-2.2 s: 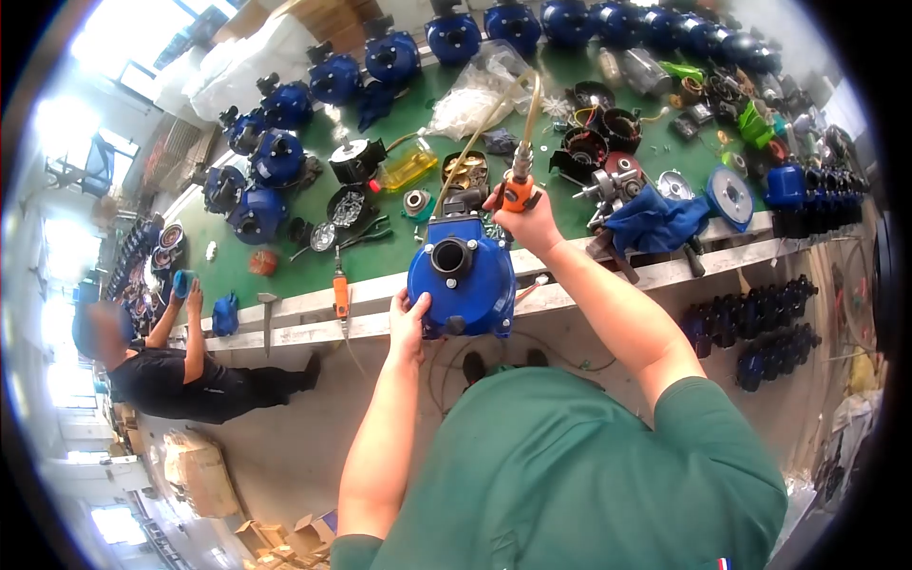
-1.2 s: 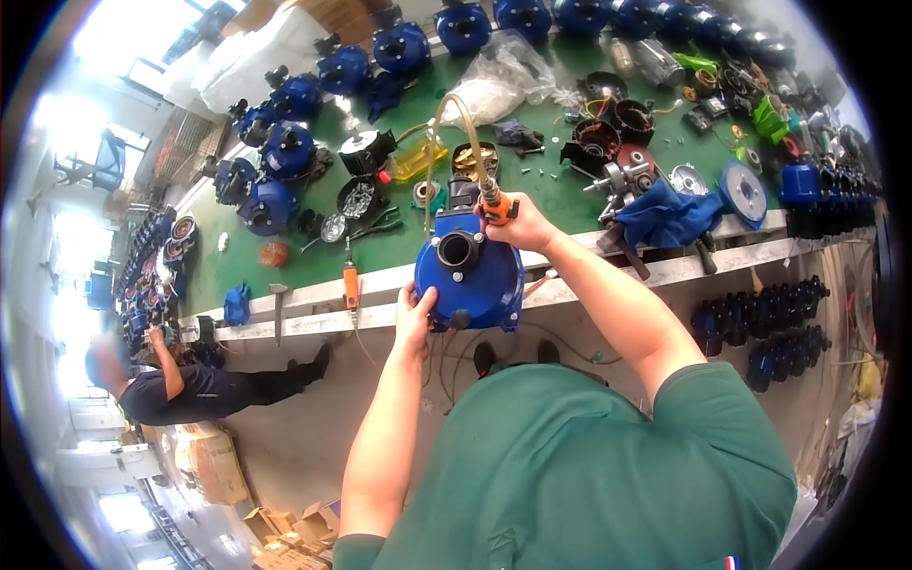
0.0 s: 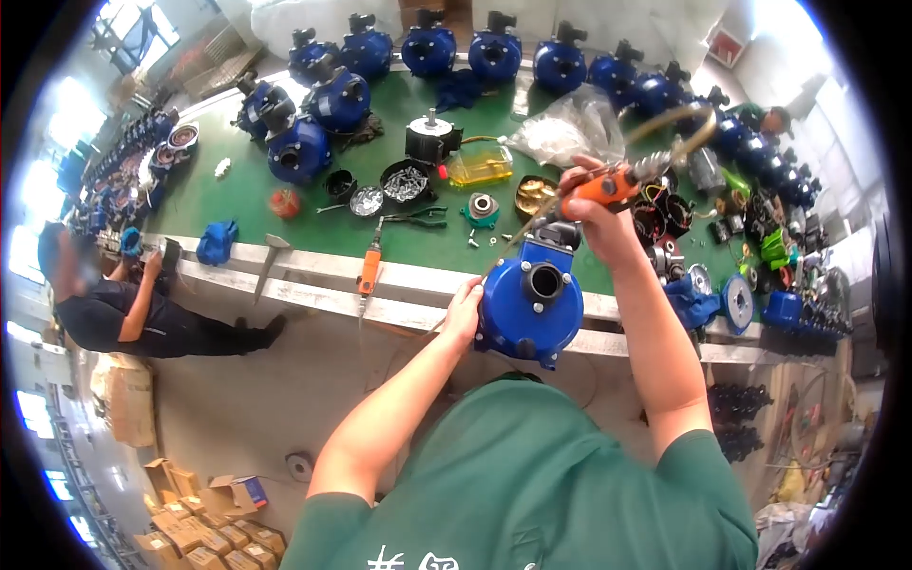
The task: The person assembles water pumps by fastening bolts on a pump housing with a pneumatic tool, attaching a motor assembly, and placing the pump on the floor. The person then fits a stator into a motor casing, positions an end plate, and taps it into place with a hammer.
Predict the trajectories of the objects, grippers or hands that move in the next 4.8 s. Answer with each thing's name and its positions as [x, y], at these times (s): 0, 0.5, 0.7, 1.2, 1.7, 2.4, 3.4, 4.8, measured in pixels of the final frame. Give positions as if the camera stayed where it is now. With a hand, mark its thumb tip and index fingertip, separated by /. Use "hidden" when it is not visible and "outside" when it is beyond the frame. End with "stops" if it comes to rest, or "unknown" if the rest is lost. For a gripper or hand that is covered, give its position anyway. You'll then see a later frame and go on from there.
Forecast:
orange pneumatic driver with hose: [606, 190] [524, 221] [500, 240] [489, 226] [379, 201] [282, 243] hidden [353, 256]
left hand: [478, 285]/[485, 280] [501, 265]/[509, 250] [493, 266]/[501, 261] [493, 262]/[496, 257] [418, 233]/[418, 224] [297, 262]/[287, 263] [488, 278]/[486, 263] [500, 322]/[475, 293]
right hand: [573, 203]/[574, 161] [495, 236]/[498, 209] [488, 250]/[487, 226] [491, 253]/[489, 226] [406, 243]/[415, 209] [608, 374]/[618, 367] [595, 408]/[601, 404] [544, 223]/[543, 223]

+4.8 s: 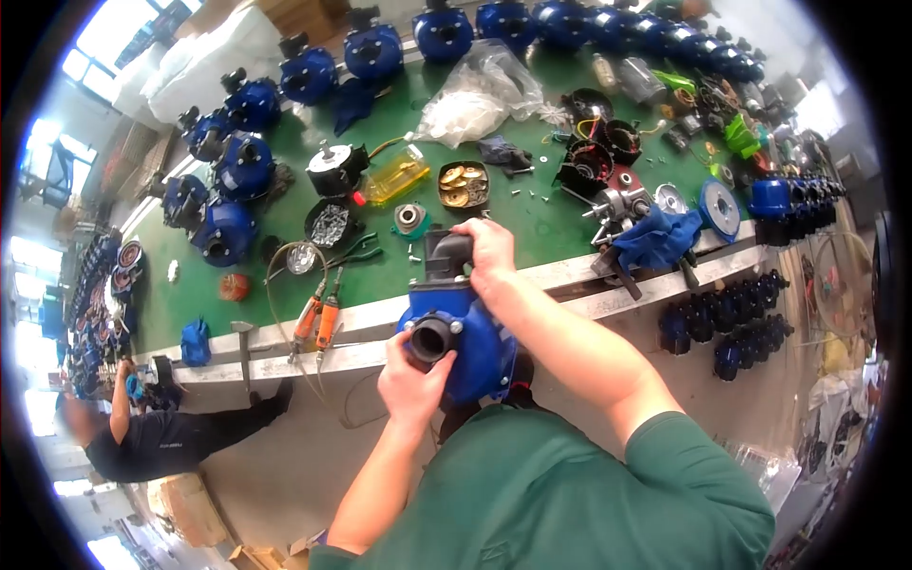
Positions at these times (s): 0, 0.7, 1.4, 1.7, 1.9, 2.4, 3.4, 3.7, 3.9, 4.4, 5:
blue water pump with black motor: [456, 321] [438, 322] [423, 329] [439, 324] [447, 318] [439, 317] [465, 311] [465, 309] [464, 312] [466, 313] [464, 322]
left hand: [447, 356]/[410, 337] [411, 358]/[398, 321] [376, 329]/[377, 307] [376, 316]/[378, 310] [372, 309]/[376, 308] [388, 287]/[390, 276] [414, 286]/[418, 288] stops
right hand: [461, 226]/[461, 226] [502, 286]/[496, 255] [497, 328]/[496, 314] [542, 323]/[541, 317] [528, 308]/[523, 305] [509, 305]/[503, 306] [510, 306]/[508, 308] [513, 296]/[504, 311] [509, 299]/[504, 315] [503, 302]/[497, 308] [503, 303]/[498, 306]

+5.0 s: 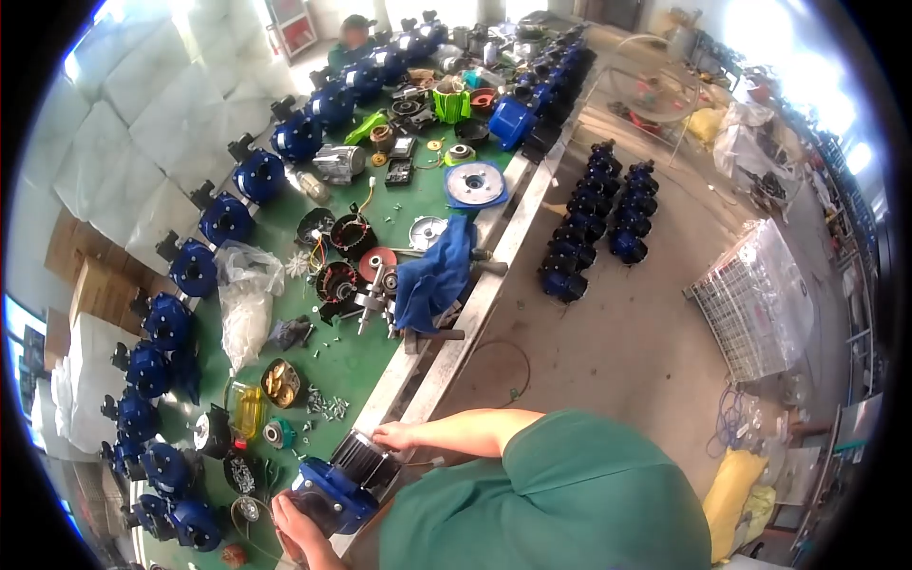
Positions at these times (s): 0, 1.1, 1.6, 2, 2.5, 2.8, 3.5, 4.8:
blue water pump with black motor: [342, 484] [337, 500] [373, 511] [620, 434] [677, 428] [691, 413] [655, 276] [627, 257]
left hand: [280, 496]/[291, 493] [300, 513]/[318, 499] [318, 521]/[341, 494] [469, 436]/[470, 432] [491, 376]/[483, 373] [556, 255]/[544, 240] [553, 207]/[535, 191] [560, 205]/[545, 189]
right hand: [371, 439]/[374, 441] [302, 535]/[307, 494] [379, 543]/[362, 509] [604, 442]/[608, 431] [687, 436]/[684, 438] [700, 420]/[699, 425] [658, 290]/[658, 293] [667, 299]/[667, 301]

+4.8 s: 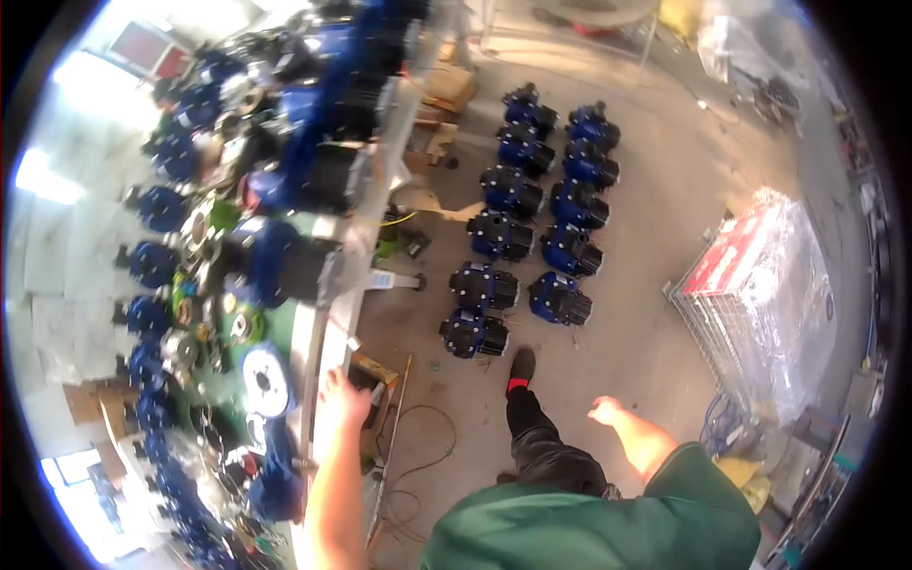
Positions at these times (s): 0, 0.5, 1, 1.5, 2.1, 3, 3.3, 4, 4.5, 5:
stator ring with red coils and wires: [219, 435] [219, 435] [219, 435] [219, 435] [219, 435] [219, 435] [219, 435] [219, 435] [223, 427] [206, 501]
blue cloth: [276, 477] [276, 477] [276, 477] [276, 477] [276, 477] [276, 477] [275, 490] [255, 493] stops
left hand: [361, 392]/[337, 369] [424, 560]/[426, 559] outside outside outside outside outside outside outside outside
right hand: [587, 416]/[594, 404] [598, 441]/[596, 440] [448, 509]/[440, 495] [395, 517]/[385, 508] outside/[333, 563] [302, 520]/[294, 508] [268, 488]/[268, 475] [222, 428]/[226, 412] [228, 424]/[230, 413] [203, 495]/[195, 487]

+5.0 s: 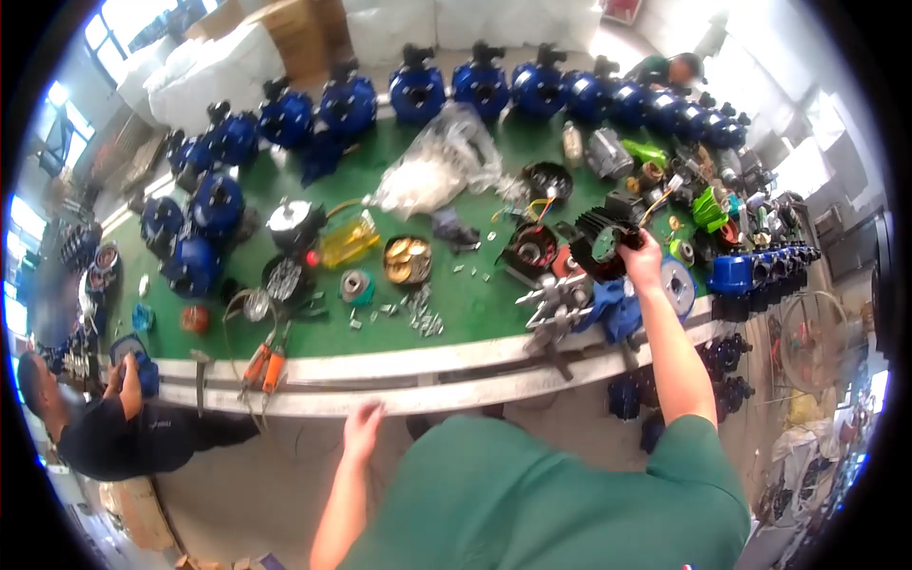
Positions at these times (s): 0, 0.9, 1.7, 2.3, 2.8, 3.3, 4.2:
stator ring with red coils and wires: [604, 244] [389, 372] [387, 379] [379, 381] [382, 381] [389, 381] [398, 372]
left hand: [380, 411]/[379, 405] [393, 400]/[394, 384] [391, 400]/[393, 397] [364, 391]/[345, 370] [367, 396]/[356, 383] [399, 377]/[381, 349] [407, 371]/[394, 352]
right hand: [621, 244]/[625, 231] [459, 397]/[474, 377] [427, 400]/[434, 386] [423, 409]/[417, 402] [422, 411]/[416, 404] [446, 414]/[445, 402] [612, 324]/[616, 289]

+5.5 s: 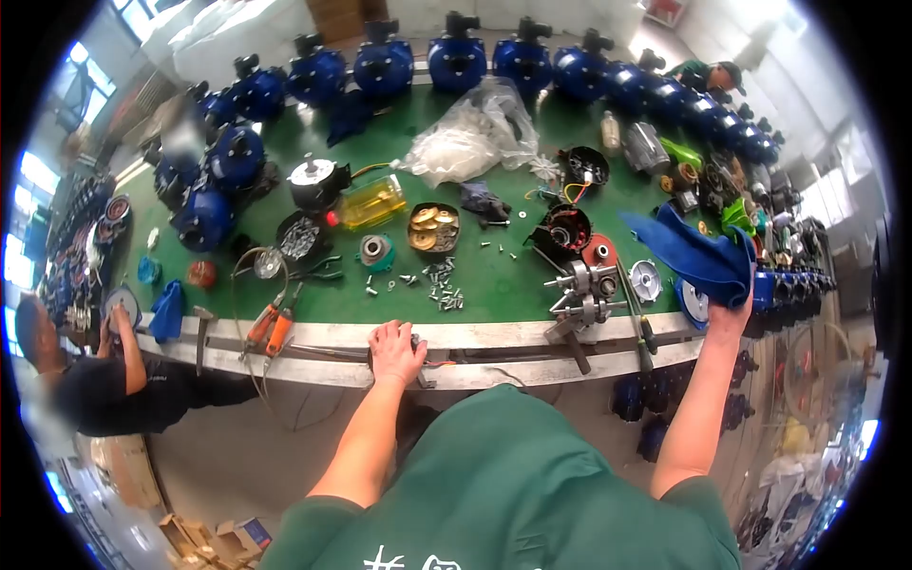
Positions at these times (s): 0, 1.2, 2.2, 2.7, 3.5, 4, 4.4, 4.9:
stator ring with red coils and wires: [403, 349] [346, 368] [346, 368] [392, 356] stops
blue cloth: [698, 256] [417, 307] [403, 323] [505, 270] [485, 272] stops
black finned motor casing: [563, 234] [563, 234] [563, 234] [563, 234] [562, 231] [565, 205] [525, 194] [337, 298]
left hand: [422, 344]/[409, 326] [378, 293]/[370, 278] [371, 314]/[379, 292] [360, 347]/[359, 327] [338, 400]/[335, 395] [324, 404]/[324, 399] [333, 337]/[327, 323] [305, 349]/[299, 331]
right hand: [750, 264]/[740, 243] [401, 301]/[398, 298] [392, 323]/[397, 313] [507, 268]/[527, 257] [546, 244]/[554, 234] [567, 222]/[568, 206] [517, 174]/[509, 174] [340, 273]/[341, 277]

